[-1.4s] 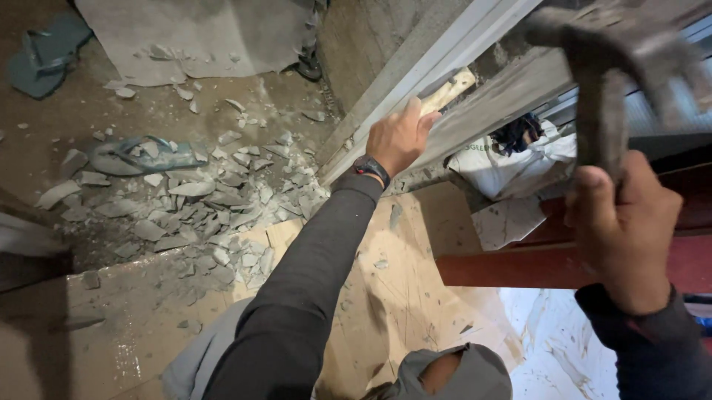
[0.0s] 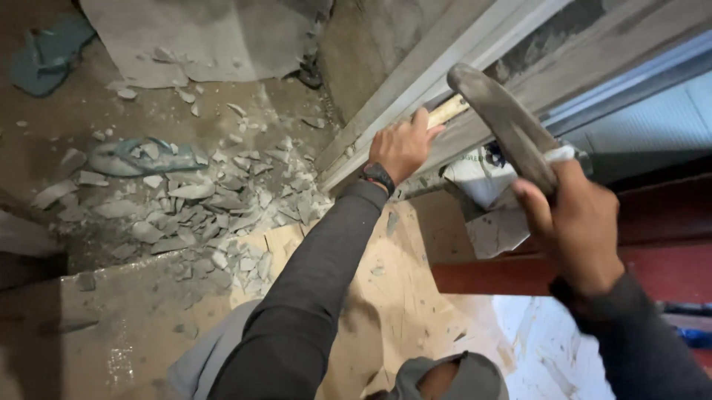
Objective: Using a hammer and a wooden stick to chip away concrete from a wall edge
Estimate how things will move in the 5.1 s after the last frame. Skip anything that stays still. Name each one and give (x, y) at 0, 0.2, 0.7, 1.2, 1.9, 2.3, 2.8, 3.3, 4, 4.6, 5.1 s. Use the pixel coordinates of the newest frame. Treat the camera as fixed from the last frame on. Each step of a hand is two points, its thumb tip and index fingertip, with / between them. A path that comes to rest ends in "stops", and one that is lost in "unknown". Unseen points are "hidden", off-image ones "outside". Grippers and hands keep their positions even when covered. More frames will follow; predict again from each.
claw hammer with dark handle: (525, 150) (518, 152) (534, 135) (531, 142) (543, 165) (518, 179) (439, 280) (462, 269) (467, 268) (470, 270) (479, 254)
pale wooden stick: (441, 114) (440, 111) (450, 104) (445, 110) (442, 113) (416, 148) (366, 224) (425, 259) (440, 225) (456, 102) (445, 110)
left hand: (437, 121)/(419, 125) (440, 123)/(417, 121) (444, 123)/(418, 116) (443, 124)/(416, 114) (439, 126)/(416, 121) (397, 156)/(381, 157) (346, 236)/(331, 224) (427, 278)/(403, 269) (438, 250)/(421, 235) (446, 126)/(442, 111) (430, 134)/(428, 109)
right hand: (520, 185)/(548, 175) (525, 192)/(556, 177) (526, 169)/(565, 183) (523, 167)/(561, 176) (525, 195)/(549, 182) (514, 195)/(506, 222) (429, 265)/(424, 272) (460, 251)/(446, 251) (468, 245)/(455, 249) (466, 263)/(461, 262) (469, 278)/(460, 250)

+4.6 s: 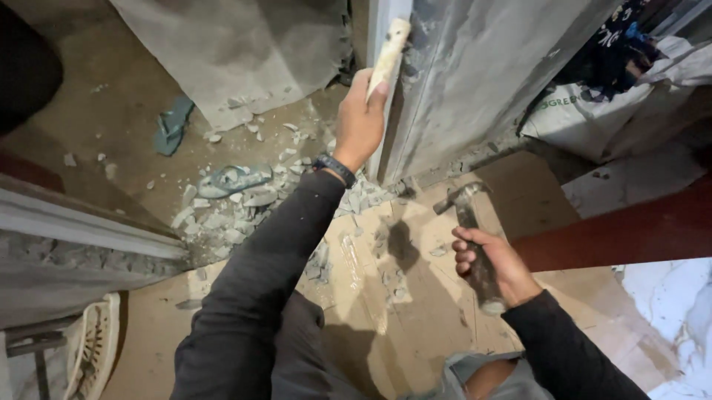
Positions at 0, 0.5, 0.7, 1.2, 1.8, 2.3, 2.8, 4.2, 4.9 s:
claw hammer with dark handle: (474, 239) (449, 217) (444, 210) (459, 111) (468, 92) (478, 73) (485, 90) (455, 227) (448, 91)
pale wooden stick: (386, 61) (383, 72) (384, 65) (381, 77) (386, 78) (381, 70) (380, 70) (377, 68) (379, 78)
left hand: (380, 89)/(379, 75) (373, 102)/(369, 78) (374, 98)/(369, 74) (376, 100)/(368, 73) (377, 106)/(371, 84) (374, 105)/(364, 80) stops
right hand: (467, 232)/(461, 231) (436, 245)/(432, 216) (435, 231)/(431, 215) (462, 147)/(487, 118) (473, 124)/(509, 115) (475, 119)/(502, 102) (480, 139)/(498, 113) (445, 239)/(454, 251) (450, 121)/(489, 109)

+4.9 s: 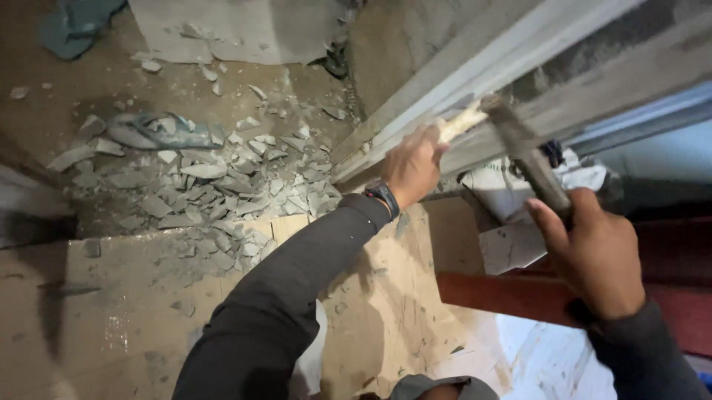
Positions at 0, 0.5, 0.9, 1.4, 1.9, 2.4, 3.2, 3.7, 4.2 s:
claw hammer with dark handle: (540, 178) (553, 160) (547, 163) (567, 246) (450, 335) (473, 332) (463, 329) (466, 330) (484, 289)
pale wooden stick: (458, 124) (465, 116) (461, 122) (432, 174) (391, 200) (353, 205) (498, 135) (504, 129) (505, 128)
left hand: (439, 143)/(441, 120) (442, 141)/(442, 123) (441, 141)/(439, 121) (408, 179)/(411, 166) (383, 200)/(378, 192) (347, 208)/(347, 197) (489, 147)/(479, 137) (495, 140)/(484, 130) (500, 139)/(483, 126)
right hand: (536, 207)/(573, 210) (547, 202)/(580, 208) (543, 195)/(583, 204) (549, 279)/(524, 283) (440, 323)/(444, 332) (464, 325)/(463, 334) (459, 325)/(451, 328) (463, 324)/(451, 323) (473, 300)/(470, 295)

